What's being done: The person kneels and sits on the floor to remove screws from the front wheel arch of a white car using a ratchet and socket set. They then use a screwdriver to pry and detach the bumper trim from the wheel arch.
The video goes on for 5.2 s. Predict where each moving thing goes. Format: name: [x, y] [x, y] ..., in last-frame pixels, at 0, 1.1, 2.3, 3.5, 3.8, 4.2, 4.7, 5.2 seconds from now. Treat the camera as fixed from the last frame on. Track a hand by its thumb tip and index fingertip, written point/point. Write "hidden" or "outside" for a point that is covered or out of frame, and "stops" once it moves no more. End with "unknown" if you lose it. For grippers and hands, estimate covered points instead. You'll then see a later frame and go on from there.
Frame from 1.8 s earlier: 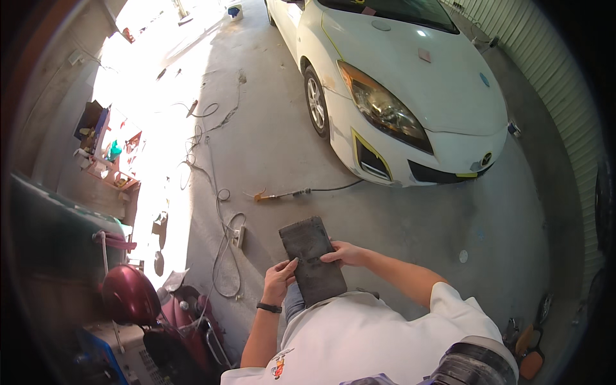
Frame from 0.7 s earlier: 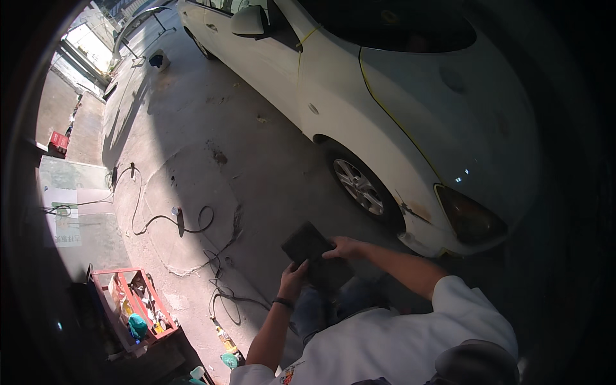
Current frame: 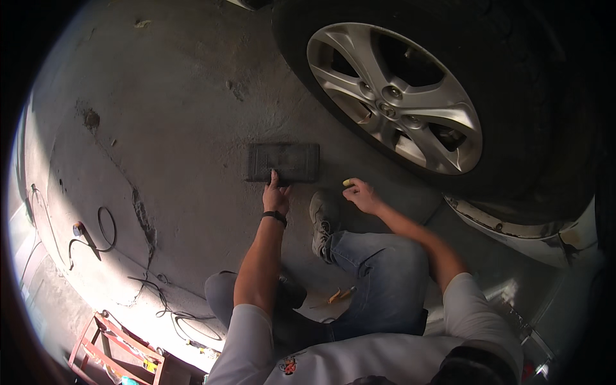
black socket set case: [283, 163] [287, 145] stops
black-handled socket screwdriver: hidden hidden [316, 165] [326, 178] [337, 171] [357, 177] [458, 252] [470, 201]
chrome bit socket: hidden hidden hidden [301, 119] [328, 130] [348, 146] [477, 221] [506, 209]
left hand: [272, 173]/[272, 177] [267, 168]/[267, 166] [284, 147]/[282, 140] [309, 115]/[306, 114] [323, 122]/[325, 125] [345, 139]/[349, 143] [441, 249]/[453, 212] [451, 208]/[457, 185]
right hand: [343, 193]/[345, 185] [313, 173]/[311, 169] [319, 172]/[321, 163] [327, 188]/[330, 178] [338, 179]/[338, 171] [367, 180]/[352, 182] [460, 260]/[449, 242] [497, 211]/[480, 196]

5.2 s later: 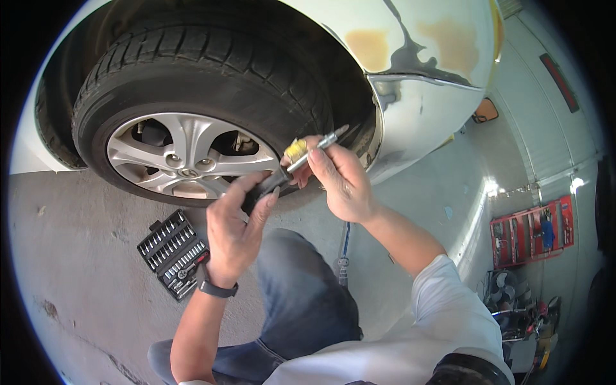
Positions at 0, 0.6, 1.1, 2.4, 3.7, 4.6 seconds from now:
black-handled socket screwdriver: [284, 174] [301, 128] [304, 124] [305, 122] [301, 130] [307, 133]
chrome bit socket: [332, 138] [356, 105] [349, 105] [355, 107] [350, 106] hidden
left hand: [275, 198]/[262, 175] [284, 152]/[261, 133] [283, 150]/[265, 127] [272, 139]/[254, 124] [270, 146]/[252, 127] [269, 137]/[274, 155]
right hand: [314, 151]/[290, 159] [344, 114]/[326, 109] [349, 113]/[330, 105] [364, 106]/[338, 106] [357, 110]/[342, 113] [363, 111]/[348, 114]

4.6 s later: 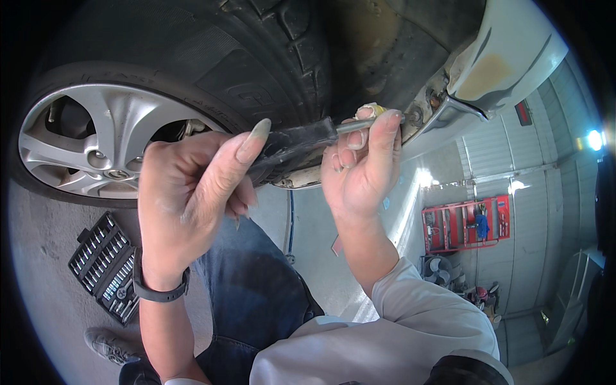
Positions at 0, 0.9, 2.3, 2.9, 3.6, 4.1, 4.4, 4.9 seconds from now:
black-handled socket screwdriver: [318, 135] hidden [175, 254] [168, 256] [250, 223] [298, 249] [323, 239] [382, 198]
chrome bit socket: hidden hidden hidden hidden [196, 197] [255, 208] [317, 184] [404, 154]
left hand: [267, 137]/[258, 161] [116, 192]/[125, 191] [112, 222]/[98, 238] [100, 232]/[98, 233] [167, 182]/[198, 178] [241, 187]/[274, 196] [328, 190]/[340, 178] [391, 182]/[389, 157]
right hand: [396, 120]/[369, 116] [154, 212]/[170, 238] [145, 230]/[162, 256] [153, 249]/[148, 243] [251, 233]/[231, 206] [311, 231]/[273, 227] [348, 229]/[308, 211] [400, 204]/[369, 176]

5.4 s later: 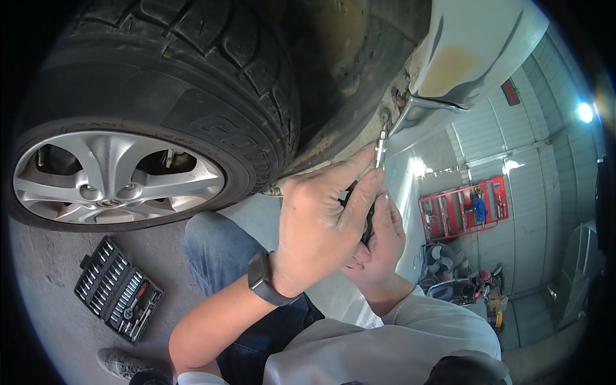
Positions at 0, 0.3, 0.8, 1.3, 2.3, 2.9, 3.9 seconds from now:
black-handled socket screwdriver: [372, 197] [377, 199] [378, 208] [373, 208] [381, 212] [385, 206] [289, 172]
chrome bit socket: [382, 145] [380, 146] [382, 144] [373, 156] [389, 149] [385, 141] [359, 132]
left hand: [372, 179]/[367, 149] [379, 181]/[370, 160] [376, 183]/[366, 165] [368, 190]/[359, 166] [380, 187]/[384, 183] [376, 169]/[393, 184] [294, 190]/[273, 164]
right hand: [391, 194]/[353, 170] [382, 194]/[365, 176] [388, 199]/[365, 177] [379, 209]/[367, 173] [397, 203]/[366, 187] [393, 193]/[370, 163] [346, 134]/[315, 138]

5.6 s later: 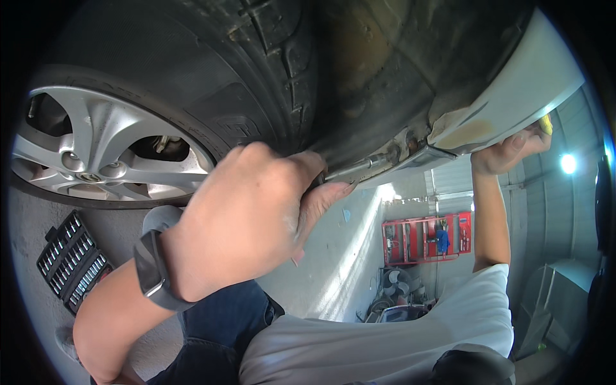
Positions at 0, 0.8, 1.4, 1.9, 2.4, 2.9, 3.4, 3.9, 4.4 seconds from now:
black-handled socket screwdriver: [322, 178] [330, 198] [308, 170] [294, 174] [292, 175] [292, 165] [318, 184] [364, 222] [384, 209]
left hand: [338, 199]/[311, 182] [350, 198]/[336, 208] [321, 202]/[316, 144] [142, 367]/[66, 107] unknown
right hand: [518, 135]/[539, 113] [518, 135]/[537, 113] [512, 139]/[533, 136] [337, 146]/[278, 168] [331, 147]/[279, 167] [343, 140]/[289, 169] [352, 169]/[306, 188] [364, 217]/[341, 216] [364, 214]/[364, 209]

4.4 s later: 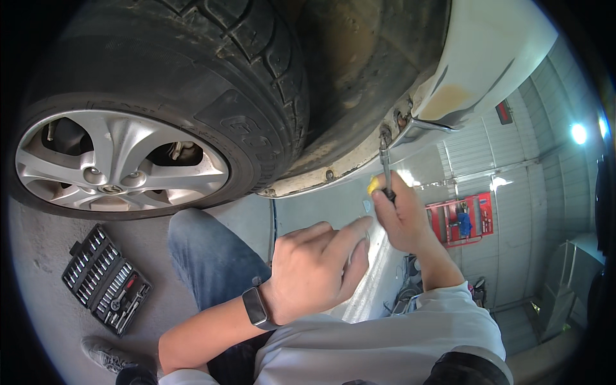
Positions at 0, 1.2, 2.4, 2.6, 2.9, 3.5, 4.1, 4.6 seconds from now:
black-handled socket screwdriver: [389, 193] [387, 216] [375, 214] [380, 213] [388, 217] [385, 233] [347, 217] [319, 180]
chrome bit socket: [383, 153] [401, 177] [376, 165] [386, 169] [406, 168] [423, 183] [385, 163] [371, 143]
left hand: [358, 250]/[368, 222] [375, 143]/[369, 128] [360, 148]/[361, 128] [379, 146]/[376, 121] [382, 131]/[368, 131] [397, 181]/[380, 197] [351, 239]/[343, 212] [328, 193]/[324, 172]
right hand: [370, 199]/[370, 195] [380, 217]/[366, 219] [381, 216]/[358, 199] [387, 215]/[363, 196] [397, 216]/[373, 196] [395, 222]/[383, 205] [364, 204]/[338, 191] [497, 152]/[501, 128]

